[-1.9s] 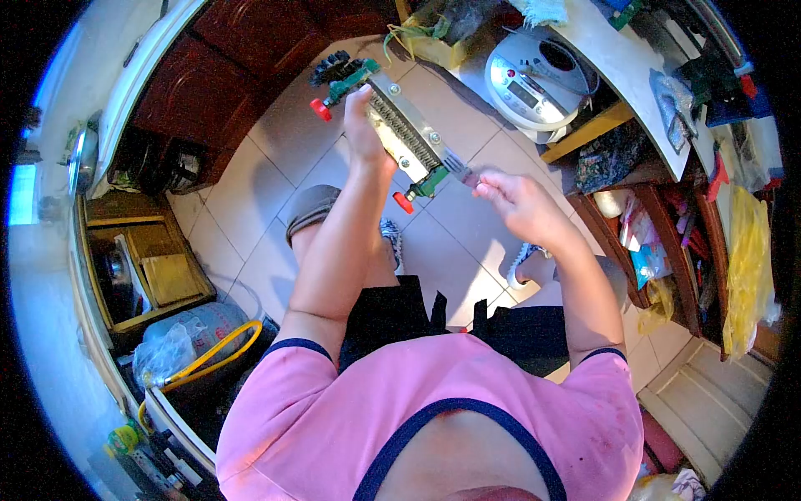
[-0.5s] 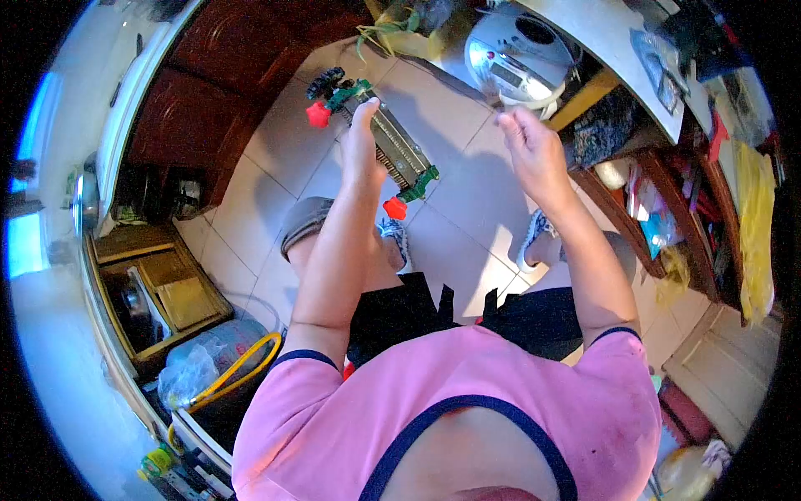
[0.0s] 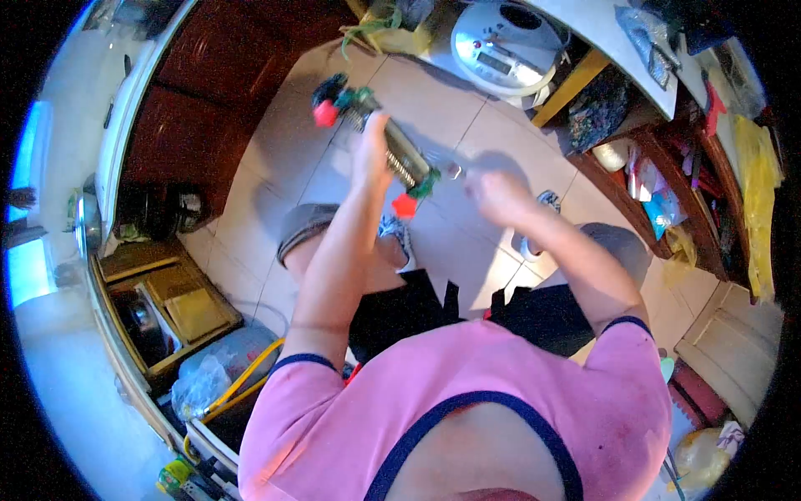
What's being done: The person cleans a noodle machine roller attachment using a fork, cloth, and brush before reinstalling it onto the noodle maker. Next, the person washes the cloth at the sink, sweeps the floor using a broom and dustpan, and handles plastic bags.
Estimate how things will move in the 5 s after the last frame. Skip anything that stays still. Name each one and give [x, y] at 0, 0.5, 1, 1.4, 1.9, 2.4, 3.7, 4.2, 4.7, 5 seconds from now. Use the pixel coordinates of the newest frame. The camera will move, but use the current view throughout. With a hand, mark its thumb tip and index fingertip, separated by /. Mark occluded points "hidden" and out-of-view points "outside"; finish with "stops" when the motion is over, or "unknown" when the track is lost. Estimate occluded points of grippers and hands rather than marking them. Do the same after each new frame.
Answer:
metal noodle roller attachment with red knobs: [386, 144] [410, 144] [416, 141] [429, 141] [427, 146] [426, 146] [409, 159] [410, 157] [391, 147] [396, 154]
metal fork: [463, 174] [454, 113] [448, 115] [454, 129] [453, 134] [648, 57] [449, 57] [461, 43] [447, 175] [414, 111]
gray cloth: [647, 41] [647, 41] [647, 41] [647, 41] [647, 41] [647, 41] [441, 82] [445, 77] [446, 194] [418, 133]
left hand: [381, 113]/[384, 114] [411, 114]/[412, 119] [365, 100]/[424, 103] [406, 107]/[433, 106] [386, 107]/[431, 105] [379, 101]/[443, 105] [403, 111]/[423, 120] [380, 99]/[431, 119] [335, 99]/[407, 103] [331, 104]/[408, 100]
right hand: [478, 183]/[475, 187] [460, 136]/[458, 131] [429, 152]/[445, 133] [430, 164]/[450, 124] [449, 147]/[455, 124] [632, 42]/[639, 40] [423, 95]/[438, 85] [432, 80]/[451, 68] [440, 197]/[447, 186] [416, 142]/[421, 122]

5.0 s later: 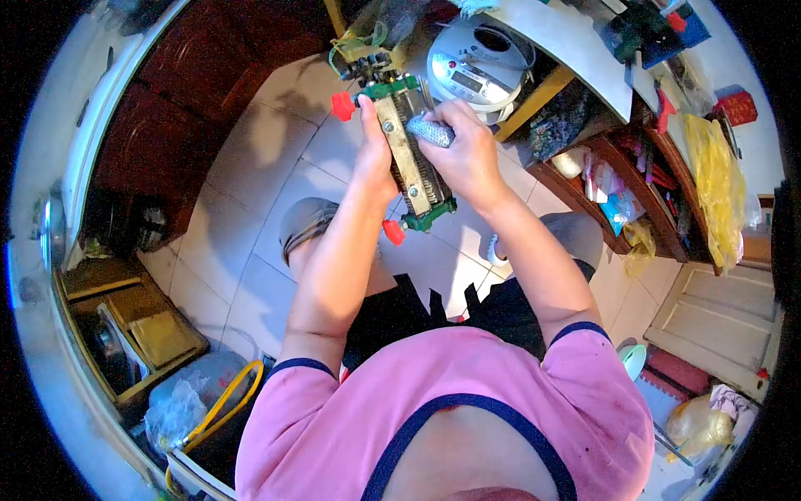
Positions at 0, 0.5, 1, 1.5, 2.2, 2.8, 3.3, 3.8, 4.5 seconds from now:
metal noodle roller attachment with red knobs: [405, 150] [388, 145] [390, 142] [431, 155] [431, 151] [429, 160] [424, 153] [428, 152] [434, 163]
metal fork: [429, 110] [477, 131] [430, 147] [463, 140] [523, 100] [488, 133] [507, 150] [488, 165] [488, 156]
gray cloth: [431, 130] [466, 160] [428, 169] [465, 173] [504, 152] [473, 172] [489, 187] [476, 179] [472, 182]
left hand: [351, 99]/[416, 103] [341, 92]/[393, 103] [354, 92]/[391, 105] [400, 105]/[431, 114] [403, 99]/[444, 116] [414, 111]/[432, 117] [402, 102]/[432, 113] [418, 109]/[430, 112] [405, 110]/[444, 127]
right hand: [429, 138]/[435, 120] [456, 163]/[467, 149] [416, 182]/[433, 171] [448, 167]/[444, 170] [522, 112]/[512, 111] [460, 166]/[473, 160] [477, 188]/[486, 174] [462, 175]/[467, 172] [468, 168]/[463, 167]

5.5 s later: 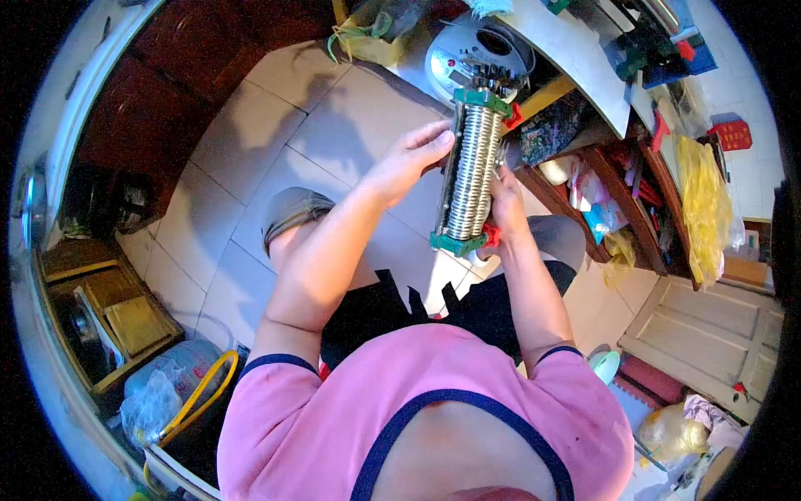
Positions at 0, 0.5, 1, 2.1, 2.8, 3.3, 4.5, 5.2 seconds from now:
metal noodle roller attachment with red knobs: [473, 165] [474, 165] [464, 173] [486, 167] [429, 130] [433, 134] [431, 134] [409, 138]
metal fork: [501, 158] [503, 160] [498, 167] [513, 161] [628, 123] [637, 60] hidden hidden
gray cloth: [492, 200] [490, 197] [487, 195] hidden [605, 127] [621, 80] [552, 126] [432, 236]
left hand: [449, 136]/[462, 128] [456, 125]/[460, 118] [449, 123]/[445, 128] [472, 143]/[470, 120] [413, 101]/[453, 97] [416, 101]/[459, 106] [411, 100]/[458, 105] [396, 111]/[430, 116]
right hand: [482, 167]/[469, 160] [481, 169]/[468, 160] [480, 174]/[472, 169] [489, 170]/[479, 157] [597, 119]/[601, 114] [615, 61]/[617, 61] [550, 118]/[548, 115] [423, 242]/[432, 237]

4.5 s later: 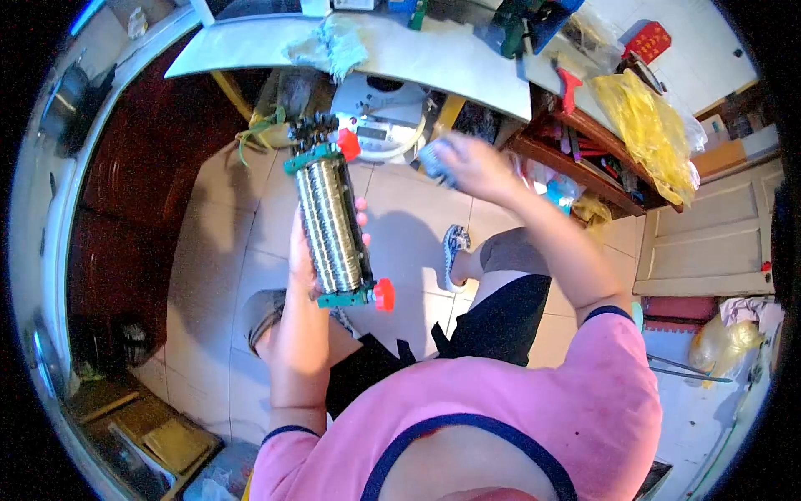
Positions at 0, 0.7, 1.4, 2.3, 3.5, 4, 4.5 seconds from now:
metal noodle roller attachment with red knobs: [330, 223] [322, 227] [383, 260] [397, 209] [481, 145] [465, 148] [476, 141]
gray cloth: [436, 160] [405, 285] [406, 291] stops
light blue cloth: [328, 46] [328, 46] [328, 46] [328, 46] [456, 173] [447, 136] [403, 166]
left hand: [302, 201]/[343, 186] [302, 208]/[334, 199] [367, 232]/[391, 235] [293, 169]/[293, 177] [462, 165]/[453, 155] [457, 120]/[454, 117] [411, 162]/[398, 136]
right hand: [438, 149]/[440, 142] [400, 291]/[407, 283] [384, 259]/[374, 243] [405, 190]/[372, 180] [496, 117]/[466, 115] [483, 113]/[450, 113] [501, 107]/[461, 100]

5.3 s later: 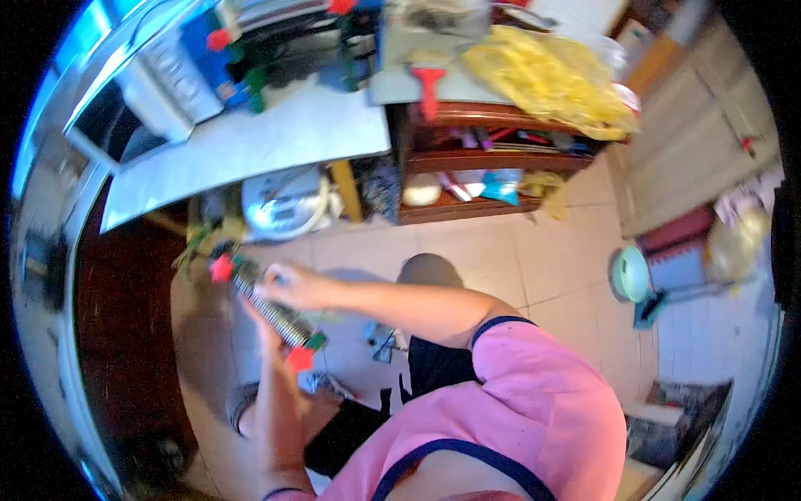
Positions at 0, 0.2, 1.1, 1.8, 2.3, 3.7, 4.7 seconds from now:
metal noodle roller attachment with red knobs: [269, 307] [248, 308] [224, 332] [215, 344] [229, 343] [240, 326] [267, 334]
light blue cloth: [273, 286] [278, 277] [190, 307] [249, 390] [240, 325] [314, 317] [310, 309]
left hand: [240, 288]/[268, 269] [215, 302]/[247, 280] [190, 318]/[215, 301] [186, 326]/[223, 337] [194, 321]/[214, 299] [209, 312]/[239, 308] [239, 311]/[266, 313]
right hand: [260, 290]/[264, 285] [257, 250]/[254, 248] [189, 337]/[177, 316] [256, 401]/[237, 396] [224, 336]/[220, 320] [294, 321]/[292, 306] [281, 306]/[280, 300]

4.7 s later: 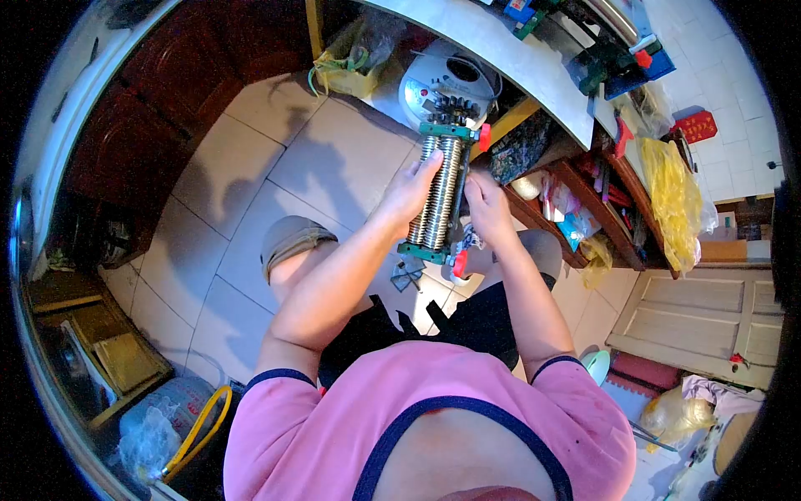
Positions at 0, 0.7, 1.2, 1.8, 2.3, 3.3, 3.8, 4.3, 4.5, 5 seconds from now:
metal noodle roller attachment with red knobs: [439, 190] [448, 205] [473, 196] [580, 55] [577, 41] stops
light blue cloth: [469, 200] [407, 177] [422, 142] [399, 137] [414, 135] [428, 129] stops
left hand: [438, 151]/[449, 174] [447, 176]/[438, 180] [421, 136]/[418, 145] [381, 123]/[385, 127] [395, 124]/[399, 125] [405, 117]/[412, 121] [400, 118]/[407, 121] [402, 119]/[407, 122] stops
right hand: [468, 180]/[461, 174] [457, 192]/[444, 185] [495, 186]/[482, 178] [597, 52]/[587, 50] [590, 38]/[585, 39] stops

